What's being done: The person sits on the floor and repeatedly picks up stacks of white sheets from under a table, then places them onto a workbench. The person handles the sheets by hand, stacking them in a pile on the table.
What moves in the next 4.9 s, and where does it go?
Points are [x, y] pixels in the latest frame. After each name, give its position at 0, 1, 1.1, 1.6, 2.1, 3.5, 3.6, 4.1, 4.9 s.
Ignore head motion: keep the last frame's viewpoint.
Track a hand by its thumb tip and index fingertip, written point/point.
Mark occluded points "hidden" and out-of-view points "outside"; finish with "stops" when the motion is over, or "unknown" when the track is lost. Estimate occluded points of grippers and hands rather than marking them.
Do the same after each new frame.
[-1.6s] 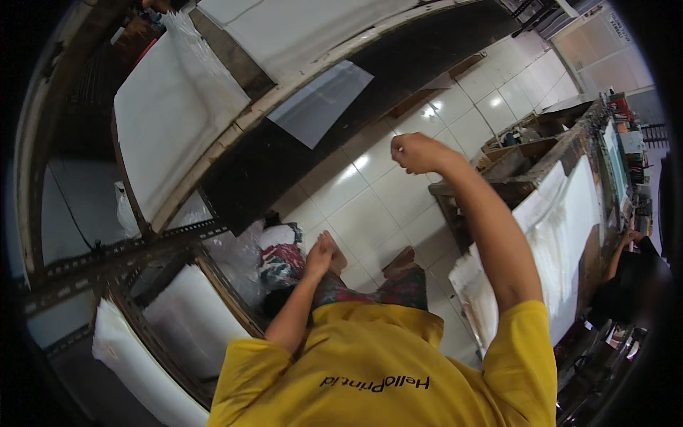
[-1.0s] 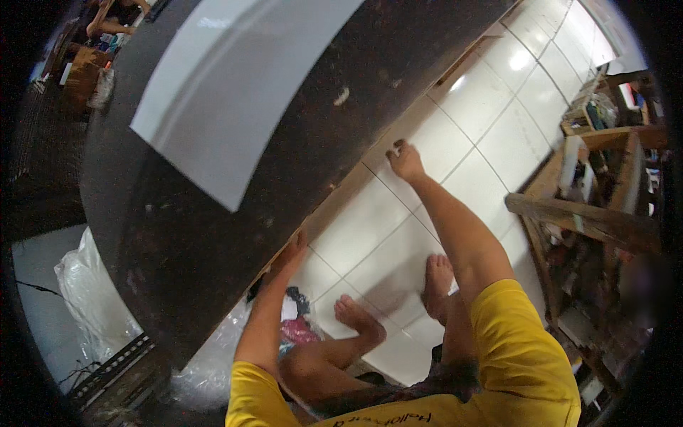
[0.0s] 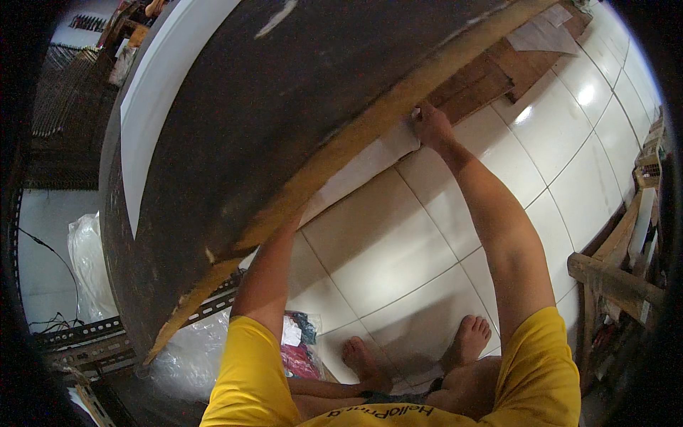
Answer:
stack of white plastic sheets: [357, 171] [341, 171] [341, 169] [329, 157] [332, 153] [461, 249] [460, 249] [461, 247] [455, 241]
left hand: [303, 178]/[287, 168] [287, 196]/[277, 183] [291, 197]/[280, 184] [290, 196]/[278, 181] [288, 196]/[277, 183] [407, 257]/[375, 238] [409, 257]/[366, 235] [407, 257]/[374, 240] [432, 267]/[397, 252]
right hand: [414, 117]/[416, 99] [389, 134]/[395, 117] [388, 138]/[394, 120] [376, 130]/[393, 112] [372, 128]/[376, 120] [520, 270]/[519, 263] [523, 261]/[521, 258] [515, 250]/[513, 248] [498, 246]/[512, 228]

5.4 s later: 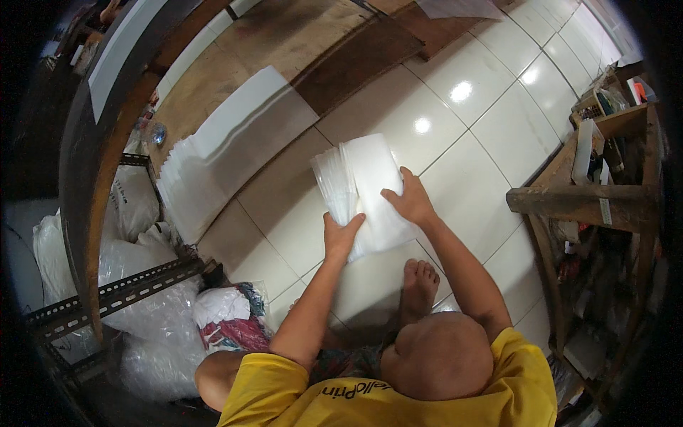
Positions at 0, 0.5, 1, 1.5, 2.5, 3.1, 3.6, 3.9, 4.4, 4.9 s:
stack of white plastic sheets: [365, 194] [356, 176] [386, 162] [357, 186] [337, 156] outside hidden hidden hidden hidden
left hand: [361, 215]/[339, 211] [364, 207]/[341, 192] [364, 211]/[358, 199] [360, 215]/[354, 201] [364, 225]/[338, 210] [276, 411]/[268, 385] unknown
right hand: [383, 192]/[399, 176] [398, 193]/[408, 156] [297, 231]/[285, 156] [395, 204]/[426, 137] [449, 189]/[450, 174] [269, 395]/[270, 374] unknown

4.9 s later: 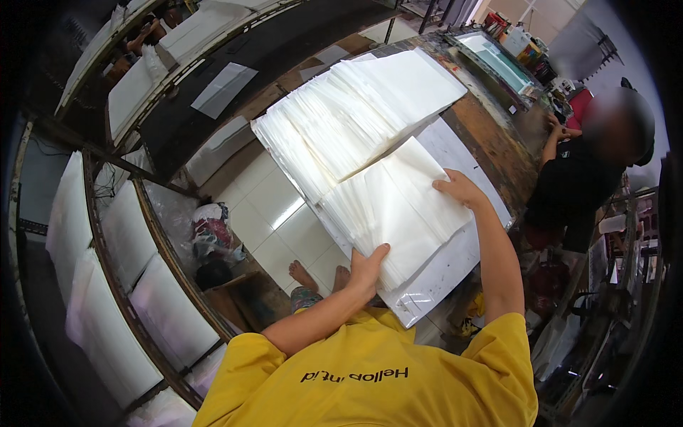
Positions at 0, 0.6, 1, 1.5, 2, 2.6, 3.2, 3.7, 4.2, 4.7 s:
stack of white plastic sheets: [395, 211] [387, 212] [392, 211] [389, 208] [387, 204] [318, 140] hidden hidden hidden hidden
stack of white plastic sheets: [219, 147] [219, 147] [219, 147] [219, 147] [219, 147] [219, 147] [239, 148] [252, 149] [247, 152] hidden
left hand: [386, 247]/[375, 236] [383, 248]/[369, 239] [385, 247]/[368, 241] [388, 247]/[371, 245] [387, 259]/[376, 258] [245, 226]/[245, 233] [224, 210]/[224, 211] [217, 186]/[211, 181] [218, 191]/[213, 186] [216, 193]/[210, 190]
right hand: [435, 186]/[432, 179] [417, 199]/[420, 164] [424, 191]/[417, 160] [456, 155]/[456, 135] [443, 181]/[444, 168] [222, 136]/[223, 135] [256, 162]/[260, 163] [253, 137]/[263, 140] [253, 135]/[263, 135] [254, 134]/[258, 121]

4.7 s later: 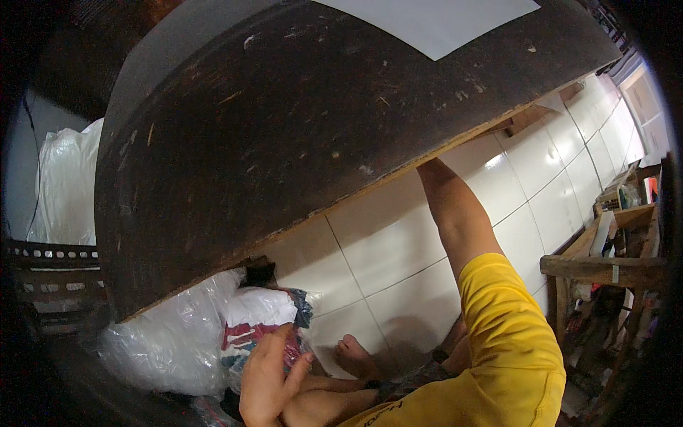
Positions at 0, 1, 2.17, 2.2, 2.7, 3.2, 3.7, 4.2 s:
stack of white plastic sheets: hidden hidden [456, 249] [456, 251] [452, 245] [450, 245] [444, 242] [442, 244]
left hand: [312, 357]/[288, 328] [321, 348]/[301, 318] [417, 251]/[382, 220] [417, 253]/[383, 221] [410, 243]/[381, 212] [408, 249]/[374, 228] [422, 255]/[384, 239] [430, 260]/[388, 245]
right hand: [402, 140]/[416, 115] [399, 143]/[406, 119] [495, 271]/[493, 265] [496, 270]/[493, 265] [494, 263]/[491, 261] [492, 262]/[490, 261] [481, 255]/[489, 244] [482, 250]/[492, 231]

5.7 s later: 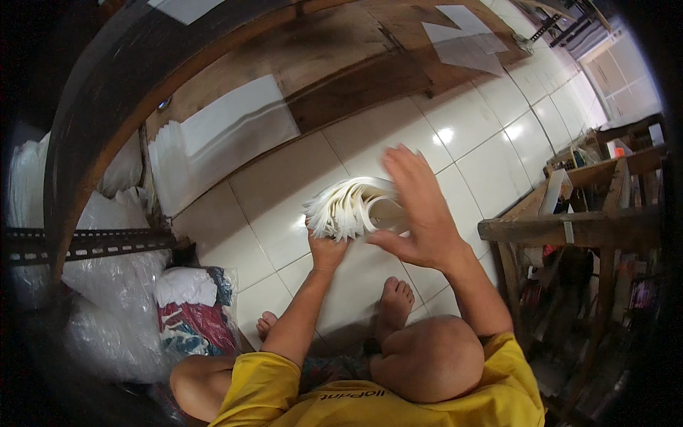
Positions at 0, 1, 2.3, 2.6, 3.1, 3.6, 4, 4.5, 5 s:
stack of white plastic sheets: [354, 208] [371, 207] [303, 271] [173, 376] hidden hidden hidden hidden hidden
left hand: [357, 227]/[344, 211] [366, 225]/[350, 207] [315, 311]/[287, 298] [219, 411]/[218, 375] unknown
right hand: [367, 238]/[390, 156] [376, 253]/[402, 224] [398, 262]/[391, 237] outside/[204, 412] unknown

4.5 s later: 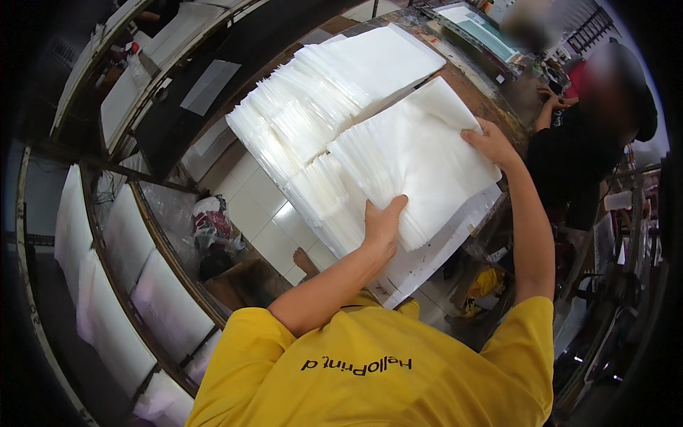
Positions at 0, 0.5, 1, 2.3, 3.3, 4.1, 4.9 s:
stack of white plastic sheets: [416, 165] [398, 170] [396, 169] [385, 171] [387, 175] [382, 172] [395, 164]
left hand: [403, 197]/[389, 190] [389, 200]/[375, 197] [378, 200]/[357, 195] [373, 204]/[356, 194] [394, 205]/[385, 184] [398, 210]/[387, 186] [405, 201]/[390, 183]
right hand: [463, 135]/[459, 128] [439, 143]/[436, 138] [427, 142]/[425, 135] [416, 143]/[414, 135] [403, 156]/[405, 128] [421, 140]/[415, 112] [450, 160]/[451, 149]

